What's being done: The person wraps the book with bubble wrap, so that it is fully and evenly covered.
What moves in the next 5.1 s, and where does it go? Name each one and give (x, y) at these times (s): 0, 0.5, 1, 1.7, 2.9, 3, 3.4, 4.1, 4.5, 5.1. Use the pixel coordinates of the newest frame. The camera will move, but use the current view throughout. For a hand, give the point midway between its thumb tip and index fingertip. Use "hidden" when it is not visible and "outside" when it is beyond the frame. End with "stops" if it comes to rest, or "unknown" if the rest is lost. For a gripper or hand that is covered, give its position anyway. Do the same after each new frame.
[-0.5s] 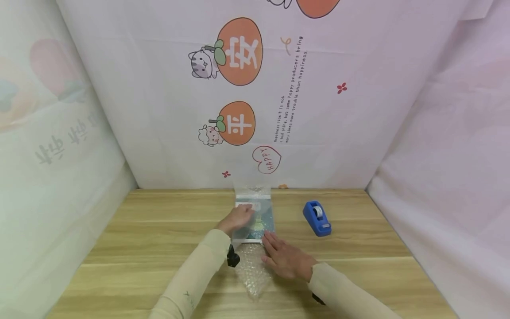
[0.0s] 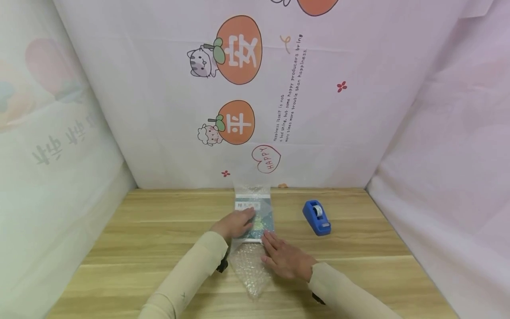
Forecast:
clear bubble wrap sheet: (253, 238) (254, 238) (254, 237) (254, 237) (254, 238) (254, 238) (254, 236) (254, 237) (254, 237) (254, 226)
left hand: (259, 218) (259, 220) (260, 220) (260, 220) (256, 227) (255, 231) (256, 248) (261, 277) (262, 279) (259, 260)
right hand: (266, 247) (266, 247) (271, 231) (270, 215) unknown

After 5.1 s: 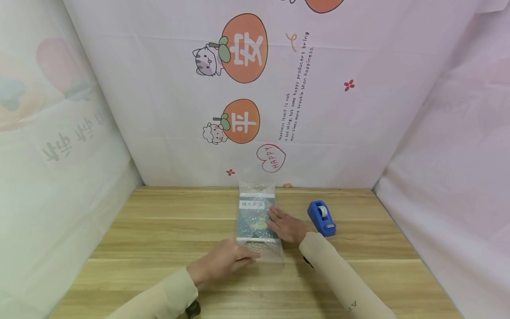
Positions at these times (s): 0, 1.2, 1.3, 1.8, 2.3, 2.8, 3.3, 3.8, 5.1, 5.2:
clear bubble wrap sheet: (258, 225) (259, 217) stops
left hand: (263, 260) (265, 212) (264, 211) (263, 208) (262, 210) (261, 210) (259, 207) (264, 224) (269, 238) unknown

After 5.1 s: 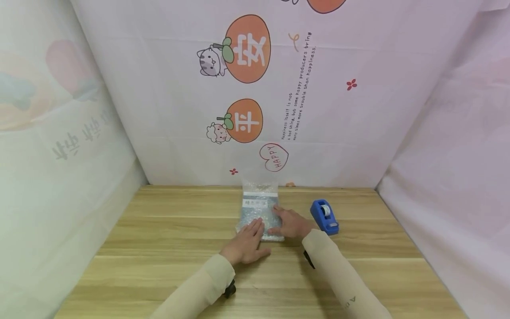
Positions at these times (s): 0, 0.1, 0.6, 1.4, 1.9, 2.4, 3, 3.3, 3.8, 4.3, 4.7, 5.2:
right hand: (275, 219) (275, 219) (274, 215) (283, 188) (283, 186) (281, 185) (278, 180) (273, 183) (263, 182) (265, 188) (266, 196) unknown

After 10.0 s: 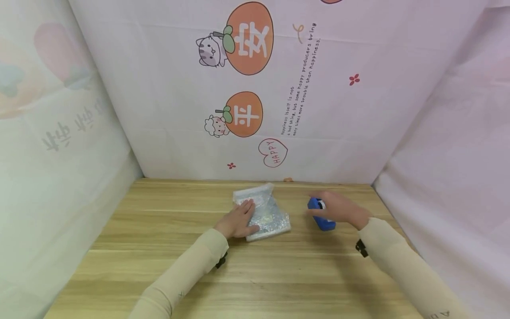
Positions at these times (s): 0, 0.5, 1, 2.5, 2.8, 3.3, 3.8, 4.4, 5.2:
piece of clear tape: hidden hidden hidden (328, 217) (329, 217) (331, 218) (334, 224) stops
right hand: (311, 203) (332, 210) (337, 214) (337, 222) (337, 221) (337, 219) (342, 225) (340, 233) (339, 232)

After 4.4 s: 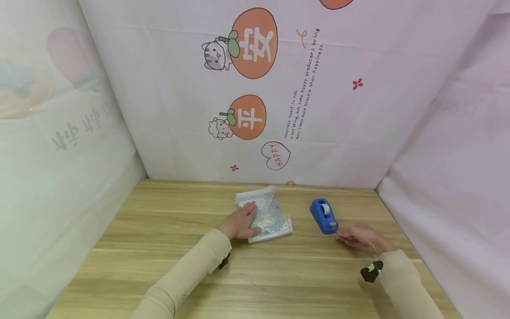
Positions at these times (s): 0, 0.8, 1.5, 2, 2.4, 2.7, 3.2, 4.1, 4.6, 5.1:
piece of clear tape: (336, 232) (337, 230) (338, 229) (338, 229) (340, 230) (343, 231) (328, 223) (271, 217) (265, 213) (263, 214)
right hand: (342, 237) (341, 235) (343, 235) (344, 235) (347, 236) (348, 233) (332, 225) (278, 214) (270, 212) (268, 215)

